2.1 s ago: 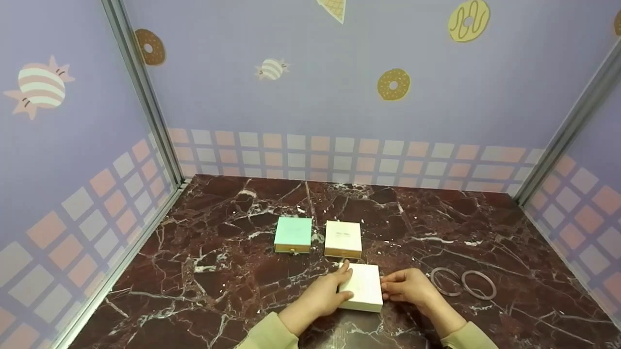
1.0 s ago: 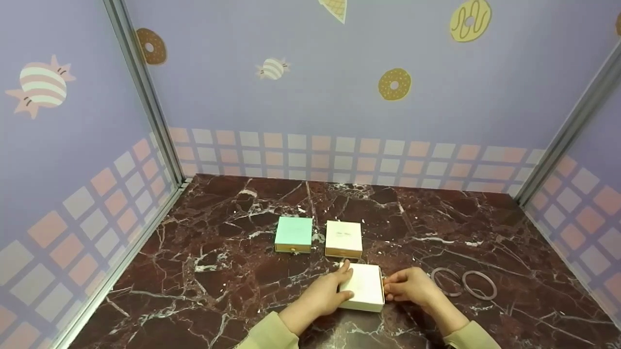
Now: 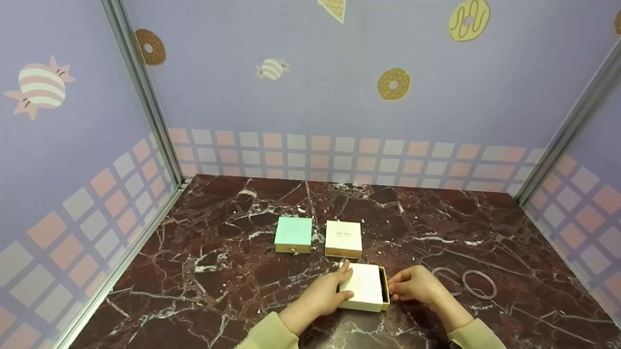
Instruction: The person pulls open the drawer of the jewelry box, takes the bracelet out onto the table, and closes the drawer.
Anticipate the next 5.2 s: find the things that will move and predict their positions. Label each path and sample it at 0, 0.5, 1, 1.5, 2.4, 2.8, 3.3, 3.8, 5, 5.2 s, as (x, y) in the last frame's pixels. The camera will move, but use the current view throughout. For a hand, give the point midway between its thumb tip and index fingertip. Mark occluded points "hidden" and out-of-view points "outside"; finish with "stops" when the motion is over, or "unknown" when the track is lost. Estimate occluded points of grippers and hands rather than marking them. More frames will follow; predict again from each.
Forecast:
right hand: (384, 285) (387, 285) (391, 285) (395, 286) (402, 287) (404, 289) (409, 289) (410, 290) (406, 261) (402, 261)

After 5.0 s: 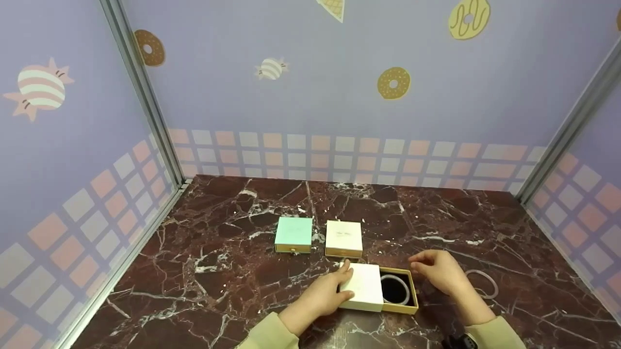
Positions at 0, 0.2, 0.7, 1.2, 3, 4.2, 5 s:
pale translucent bangle bracelet: (394, 289) (394, 289) (394, 289) (394, 289) (398, 288) (411, 277) (447, 269)
right hand: (407, 261) (403, 261) (394, 268) (391, 274) (394, 269) (411, 258) (445, 253)

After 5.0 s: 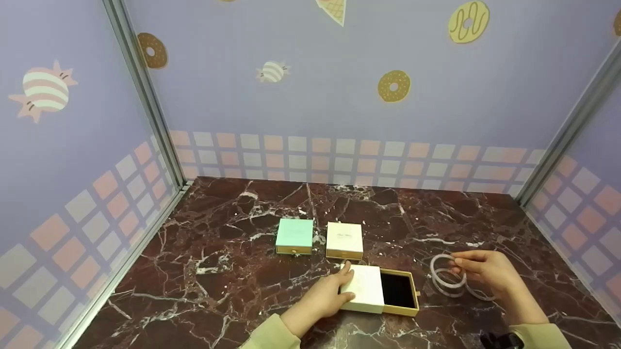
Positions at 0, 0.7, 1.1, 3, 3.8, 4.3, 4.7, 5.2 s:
pale translucent bangle bracelet: (447, 270) (477, 273) (494, 272) (511, 284) stops
right hand: (445, 255) (477, 259) (496, 262) (513, 272) (513, 274) (515, 272) (520, 263) (501, 247)

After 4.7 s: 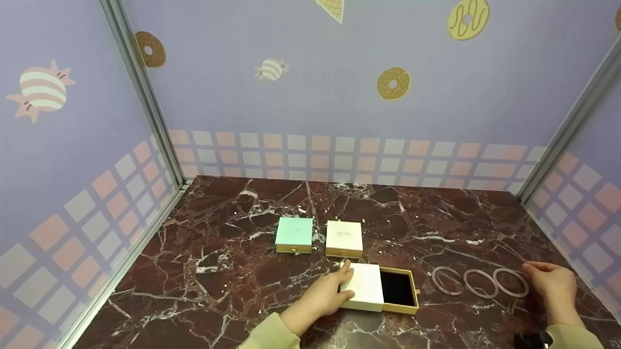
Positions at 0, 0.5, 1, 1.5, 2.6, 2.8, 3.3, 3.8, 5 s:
right hand: (520, 260) (501, 244) (474, 243) (444, 251) (413, 277) (410, 278) (408, 282) (407, 281) (402, 280)

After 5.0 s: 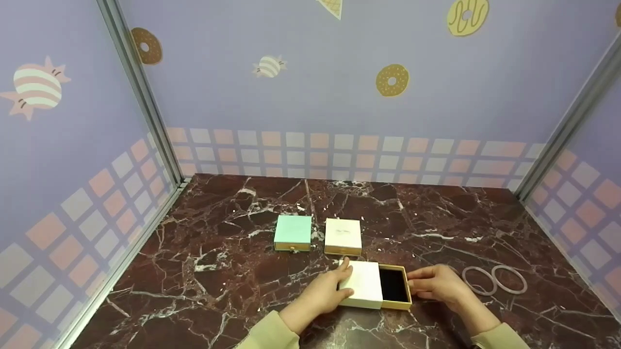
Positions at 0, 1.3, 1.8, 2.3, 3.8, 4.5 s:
right hand: (401, 278) (394, 276) (391, 276) (389, 276) (378, 275) (375, 275)

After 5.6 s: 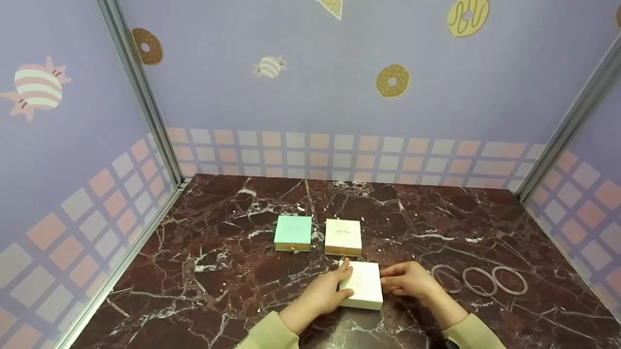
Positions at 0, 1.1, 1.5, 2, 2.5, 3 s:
left hand: (350, 276) (351, 281) (344, 275) (336, 268) (341, 271) unknown
right hand: (374, 275) (371, 263) (377, 268) (381, 285) (374, 286) unknown

